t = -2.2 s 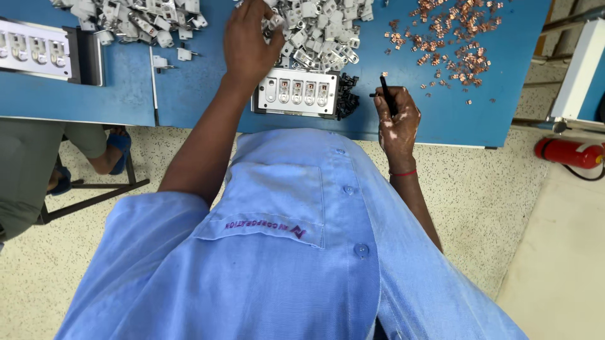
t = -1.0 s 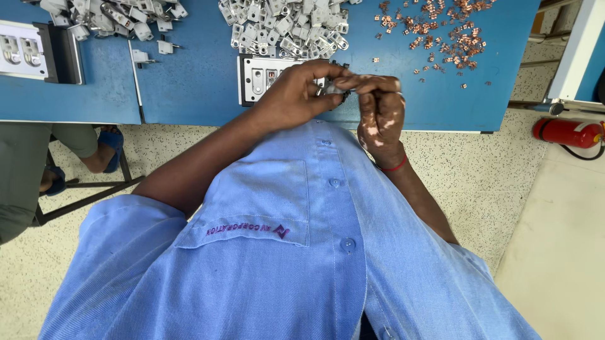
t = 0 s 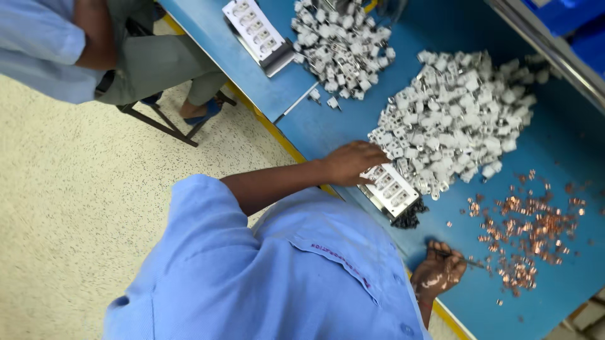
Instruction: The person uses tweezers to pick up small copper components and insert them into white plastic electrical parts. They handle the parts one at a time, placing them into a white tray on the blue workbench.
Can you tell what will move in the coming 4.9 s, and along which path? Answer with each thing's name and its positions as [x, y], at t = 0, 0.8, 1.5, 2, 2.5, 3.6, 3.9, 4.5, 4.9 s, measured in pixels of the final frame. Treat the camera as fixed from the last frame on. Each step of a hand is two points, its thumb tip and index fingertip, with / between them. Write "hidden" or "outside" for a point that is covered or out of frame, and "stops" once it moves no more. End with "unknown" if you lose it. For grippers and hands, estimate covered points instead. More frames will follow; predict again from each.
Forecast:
black tweezers: [458, 257] [453, 251] [451, 248] [452, 238] [454, 240] [464, 244] [463, 243] [464, 238] [471, 223]
white five-slot tray: [388, 186] [281, 110] [280, 80] [276, 70] [276, 83] stops
white plastic electrical part: [374, 173] hidden hidden [261, 50] [263, 68] stops
left hand: [367, 186]/[387, 161] [268, 115]/[292, 98] [264, 78]/[292, 64] [316, 118]/[313, 88] [338, 112]/[321, 81] [374, 54]/[362, 32] [358, 99]/[343, 68] [361, 88]/[339, 55] [389, 130]/[391, 115]
right hand: [458, 257]/[452, 254] [454, 249]/[448, 246] [457, 248]/[451, 246] [457, 239]/[453, 236] [457, 239]/[453, 238] [468, 244]/[463, 242] [468, 242]/[462, 240] [465, 237]/[463, 236] [463, 220]/[466, 218]

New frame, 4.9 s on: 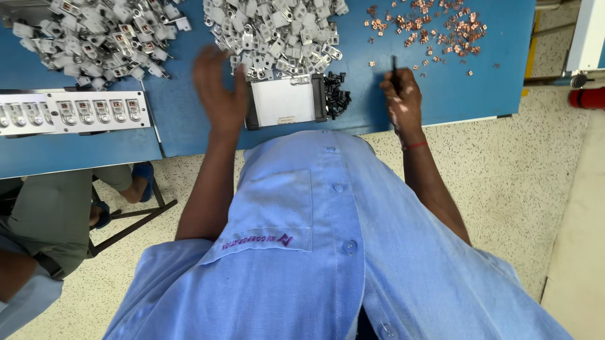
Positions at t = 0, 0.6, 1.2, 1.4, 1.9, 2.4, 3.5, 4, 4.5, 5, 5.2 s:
black tweezers: [395, 78] [379, 100] [365, 116] [361, 124] [368, 126] [406, 114] [402, 129] [378, 120] [364, 90] [386, 80] [398, 85]
white plastic electrical part: hidden hidden hidden hidden hidden hidden hidden [296, 144] [328, 105] [331, 109] [334, 111]
left hand: [243, 67]/[226, 53] [340, 104]/[342, 101] [344, 125]/[347, 120] [344, 133]/[346, 128] [347, 135]/[347, 129] [306, 106]/[312, 83] [301, 104]/[304, 95] [327, 120]/[332, 102] [344, 98]/[346, 82] [345, 99]/[348, 83] [348, 101]/[351, 85]
right hand: [387, 82]/[388, 77] [369, 102]/[373, 102] [350, 128]/[362, 118] [349, 135]/[359, 124] [354, 135]/[362, 128] [396, 113]/[406, 111] [391, 126]/[398, 126] [362, 120]/[368, 113] [357, 89]/[361, 83] [378, 81]/[376, 78] [397, 87]/[397, 83]

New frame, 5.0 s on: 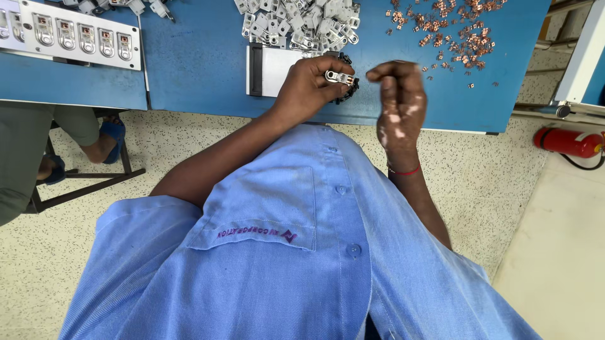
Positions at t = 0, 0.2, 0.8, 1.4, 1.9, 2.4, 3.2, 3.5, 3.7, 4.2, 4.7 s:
black tweezers: [392, 74] [406, 78] [394, 83] [431, 61] [417, 62] [413, 77] [394, 90] [390, 89] [404, 83] [431, 71] [401, 89]
white plastic electrical part: [340, 78] [342, 81] [349, 88] [369, 85] [368, 87] [368, 87] [368, 87] [368, 87] [368, 87] [368, 87] [376, 84]
small black plastic piece: hidden hidden hidden hidden hidden hidden [364, 91] [367, 90] [391, 83] [391, 93] hidden
left hand: [345, 90]/[351, 74] [348, 93]/[354, 76] [353, 101]/[358, 86] [361, 86]/[372, 77] [329, 83]/[337, 72] [335, 80]/[339, 73] [360, 93]/[363, 87] [355, 88]/[361, 85] [350, 81]/[350, 76] [347, 93]/[347, 87] [359, 89]/[357, 81]
right hand: [385, 73]/[383, 69] [404, 81]/[405, 77] [384, 86]/[386, 84] [425, 60]/[425, 57] [398, 66]/[408, 70] [394, 77]/[398, 82] [366, 93]/[388, 67] [372, 93]/[383, 81] [394, 80]/[399, 80] [424, 70]/[440, 66] [388, 84]/[390, 81]

